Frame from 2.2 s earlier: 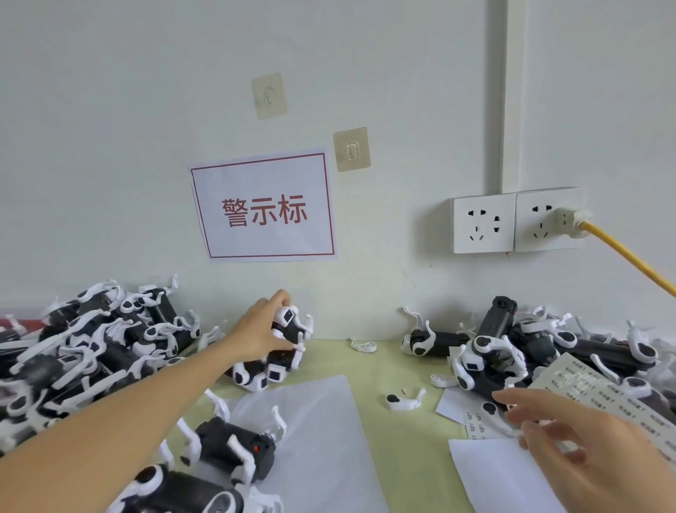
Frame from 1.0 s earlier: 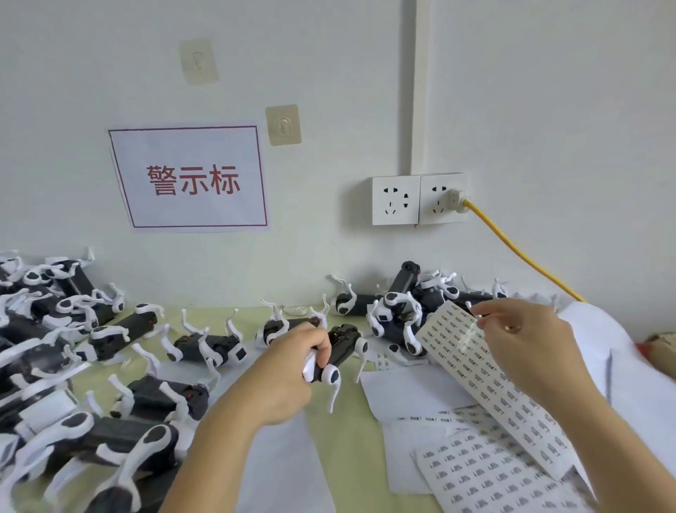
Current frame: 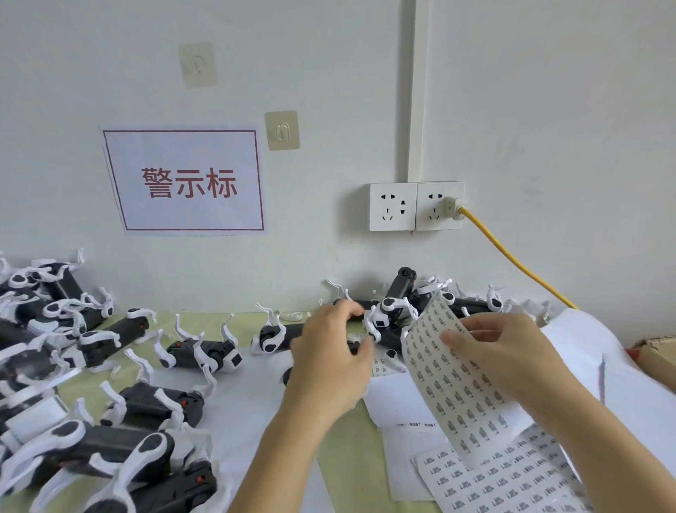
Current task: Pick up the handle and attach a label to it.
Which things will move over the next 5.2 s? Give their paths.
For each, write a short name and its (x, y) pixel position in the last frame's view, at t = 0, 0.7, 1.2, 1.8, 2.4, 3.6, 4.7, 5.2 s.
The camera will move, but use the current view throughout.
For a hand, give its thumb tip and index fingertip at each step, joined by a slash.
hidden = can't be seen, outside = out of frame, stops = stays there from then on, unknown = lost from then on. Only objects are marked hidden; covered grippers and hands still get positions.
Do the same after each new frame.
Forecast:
long sheet of printed labels: (459, 383) (396, 341) (408, 352) (414, 337) (365, 335) (417, 353) (494, 340) (516, 386)
left hand: (367, 328)/(365, 304) (373, 302)/(360, 292) (383, 308)/(385, 303) (393, 306)/(373, 290) (332, 297)/(321, 306) (407, 330)/(420, 339) (328, 302)/(337, 307) (354, 307)/(360, 314)
right hand: (440, 326)/(439, 332) (421, 316)/(403, 322) (419, 310)/(407, 317) (433, 303)/(423, 313) (394, 344)/(388, 359) (416, 335)/(406, 344) (542, 313)/(536, 335) (396, 339)/(364, 318)

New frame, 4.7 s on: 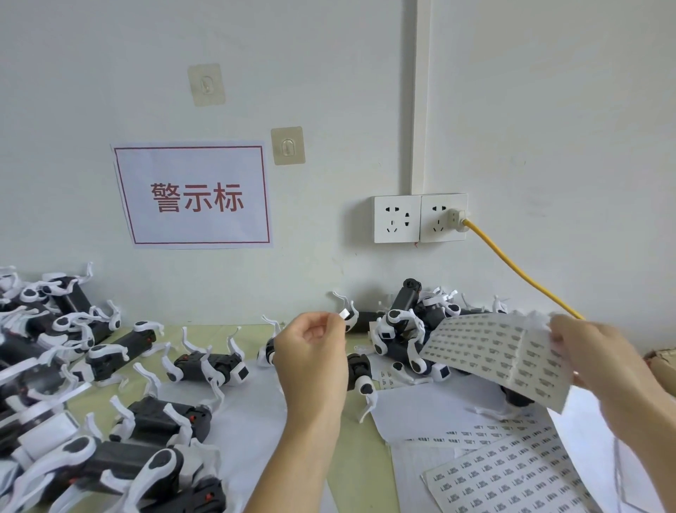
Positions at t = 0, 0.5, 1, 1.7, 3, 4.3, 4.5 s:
black handle with white legs: (355, 372) (355, 372) (355, 372) (343, 366) (380, 345) stops
long sheet of printed labels: (502, 354) (546, 413) stops
left hand: (334, 316)/(344, 322) (361, 321)/(367, 328) (368, 321)/(384, 335) (332, 376)/(338, 362) (397, 363)/(396, 302) (404, 352)/(404, 306) (399, 355)/(405, 305)
right hand: (549, 326)/(543, 348) (403, 354)/(371, 333) (390, 368)/(357, 335) (415, 349)/(420, 369) (396, 351)/(401, 354) (400, 350)/(401, 351) (403, 350)/(402, 350)

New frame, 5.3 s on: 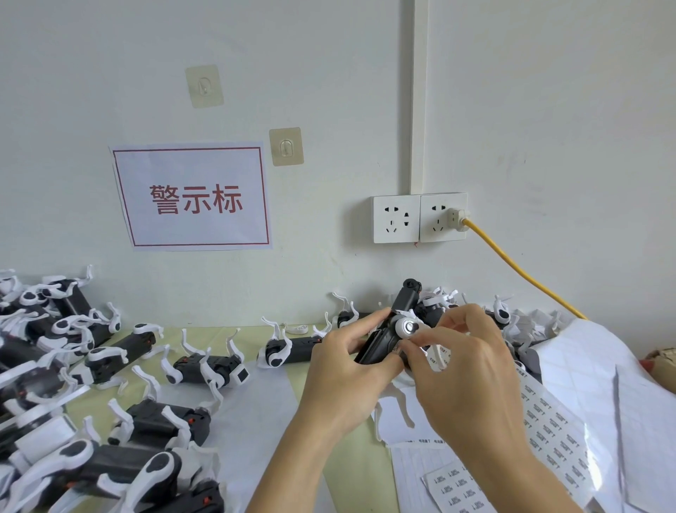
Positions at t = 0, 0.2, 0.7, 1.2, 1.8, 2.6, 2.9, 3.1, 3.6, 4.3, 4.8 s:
black handle with white legs: (380, 344) (380, 344) (384, 349) (384, 352) (386, 348) (406, 327) (395, 321) (385, 328) (426, 336) hidden hidden
left hand: (398, 353)/(398, 302) (394, 356)/(401, 303) (394, 329)/(395, 298) (393, 325)/(394, 297) (385, 344)/(401, 299) (370, 317)/(372, 310) (344, 312)/(363, 312) (334, 318)/(351, 307) (367, 318)/(388, 335) (382, 334)/(395, 336) (237, 352)/(223, 348)
right hand: (404, 348)/(407, 347) (411, 344)/(414, 342) (421, 320)/(398, 313) (419, 321)/(396, 313) (424, 320)/(399, 315) (460, 304)/(429, 284) (430, 313)/(428, 295) (417, 357)/(425, 317) (466, 317)/(450, 339) (506, 329)/(480, 317) (412, 356)/(391, 360)

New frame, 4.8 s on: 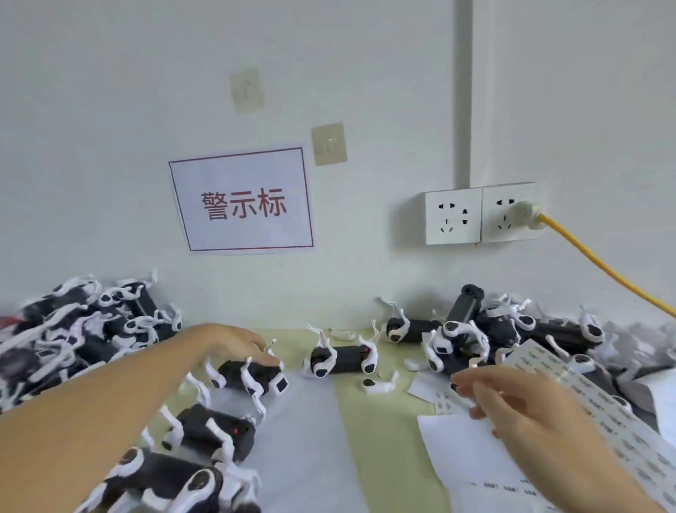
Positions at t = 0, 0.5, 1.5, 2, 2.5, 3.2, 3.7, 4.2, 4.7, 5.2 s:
black handle with white legs: (249, 376) (262, 343) (446, 368) (397, 414) (396, 417) (366, 449) stops
long sheet of printed labels: (610, 421) (610, 421) (610, 421) (610, 421) (610, 421) (549, 465) (524, 425) (482, 403) (494, 390) (503, 393)
left hand: (281, 361)/(269, 354) (282, 314)/(258, 330) (363, 325)/(386, 340) (363, 377)/(377, 369) (358, 369)/(349, 356) (531, 384)/(534, 344) (520, 386)/(516, 349) (473, 349)/(462, 336) (497, 363)/(497, 359) (487, 361)/(492, 361)
right hand: (473, 386)/(446, 391) (465, 396)/(438, 400) (460, 369)/(463, 347) (416, 412)/(428, 365) (634, 427)/(648, 375) (514, 359)/(490, 358) (515, 355)/(501, 364) (493, 376)/(488, 398) (501, 366)/(485, 379) (488, 360)/(475, 375)

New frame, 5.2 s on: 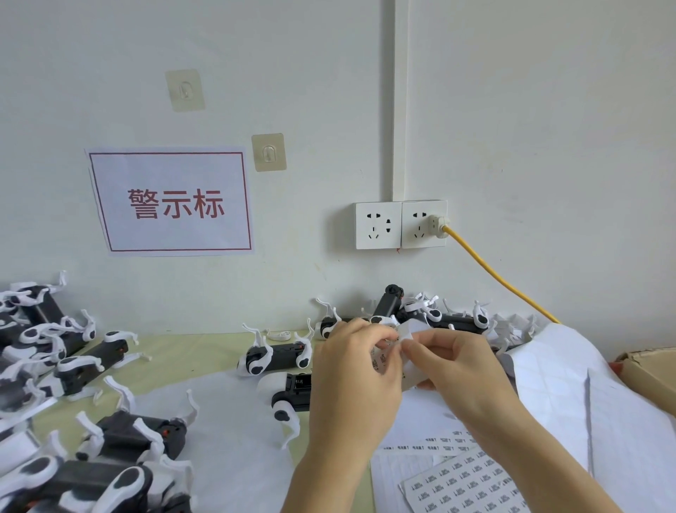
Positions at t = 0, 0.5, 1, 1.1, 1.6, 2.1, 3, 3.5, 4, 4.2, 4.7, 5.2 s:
black handle with white legs: (299, 392) (299, 392) (299, 392) (299, 392) (299, 392) (299, 392) (299, 392) (299, 392) (331, 379) (346, 354) (364, 358) (361, 357)
long sheet of printed labels: (407, 354) (415, 344) (417, 342) (419, 336) (419, 339) (412, 357) (417, 399) (421, 436) stops
left hand: (400, 338)/(403, 338) (389, 347)/(402, 356) (393, 345)/(401, 355) (389, 343)/(401, 354) (382, 340)/(395, 349) (372, 336)/(384, 339) (354, 339)/(367, 339) (321, 349)/(344, 325) (325, 389)/(325, 373) (366, 366)/(351, 365) (384, 366)/(374, 318) (389, 364)/(376, 316)
right hand: (401, 338)/(391, 350) (399, 350)/(387, 361) (397, 346)/(386, 359) (399, 346)/(387, 357) (398, 343)/(388, 356) (417, 341)/(408, 350) (369, 374)/(336, 358) (395, 344)/(384, 338) (396, 351)/(392, 360) (389, 344)/(386, 361) (386, 351)/(383, 365) (384, 352)/(382, 365)

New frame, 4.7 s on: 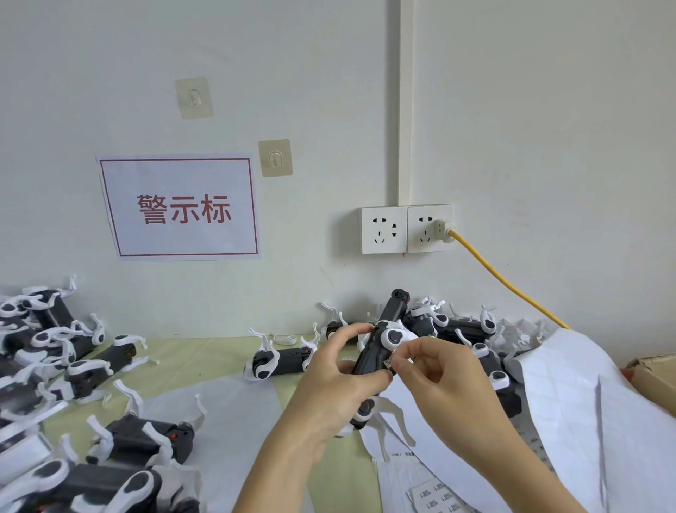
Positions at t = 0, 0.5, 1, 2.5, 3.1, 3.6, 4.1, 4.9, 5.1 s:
black handle with white legs: (374, 365) (372, 364) (373, 362) (377, 359) (370, 358) (366, 355) (364, 356) (404, 347) (413, 329)
left hand: (392, 371)/(381, 323) (397, 370)/(383, 322) (398, 361)/(385, 318) (391, 364)/(394, 321) (381, 353)/(373, 315) (373, 350)/(367, 315) (368, 341)/(362, 315) (390, 342)/(386, 328) (380, 329)/(377, 346)
right hand: (394, 356)/(391, 370) (391, 358)/(389, 370) (389, 359)/(387, 370) (389, 353)/(395, 363) (405, 357)/(372, 337) (407, 370)/(362, 335) (450, 333)/(418, 319) (444, 312)/(412, 301) (467, 308)/(436, 289)

